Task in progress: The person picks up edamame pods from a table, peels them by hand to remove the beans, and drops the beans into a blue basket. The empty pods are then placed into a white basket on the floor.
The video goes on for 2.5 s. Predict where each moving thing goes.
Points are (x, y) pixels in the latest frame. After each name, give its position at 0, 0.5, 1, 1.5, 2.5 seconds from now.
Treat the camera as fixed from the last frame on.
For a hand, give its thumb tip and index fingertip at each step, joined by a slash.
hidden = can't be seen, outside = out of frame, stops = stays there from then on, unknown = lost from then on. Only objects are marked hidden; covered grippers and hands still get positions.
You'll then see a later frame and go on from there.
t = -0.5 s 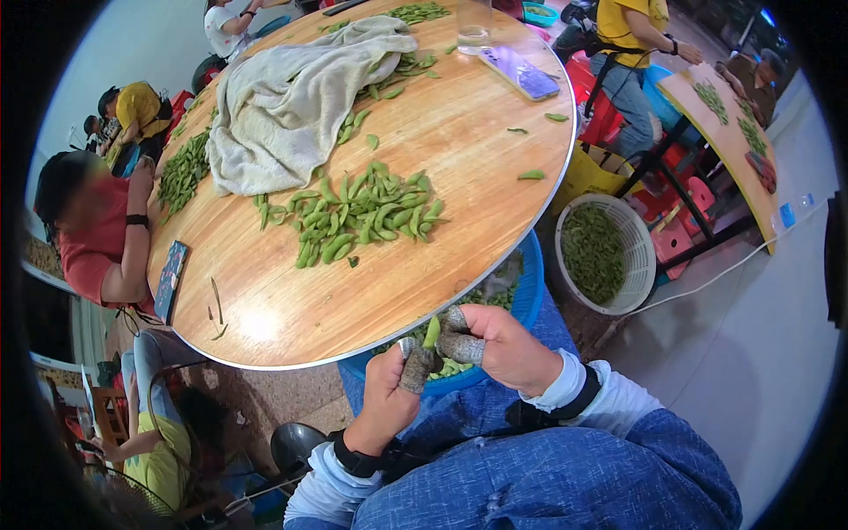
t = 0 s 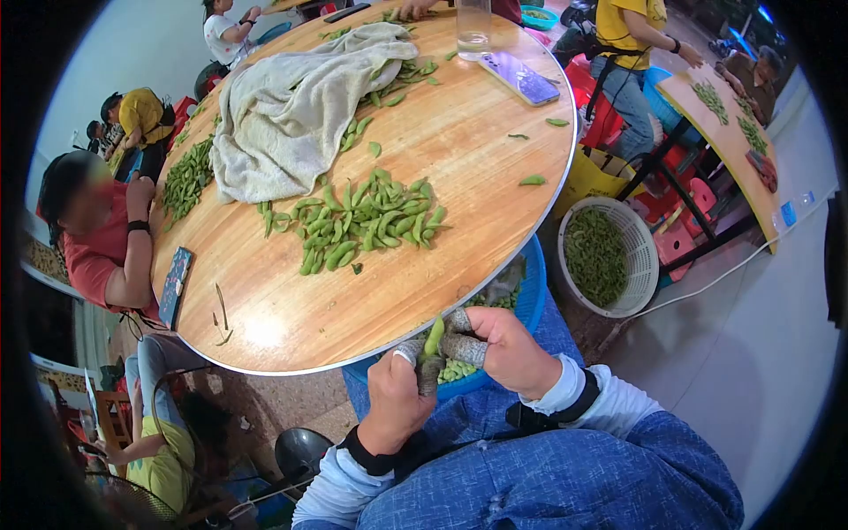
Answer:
left hand: (432, 357)/(426, 338) (392, 328)/(421, 343) (438, 355)/(445, 342) (435, 361)/(421, 318) (437, 365)/(434, 346)
right hand: (443, 347)/(430, 342) (437, 351)/(424, 343) (446, 351)/(434, 346) (459, 341)/(447, 332) (453, 351)/(444, 347)

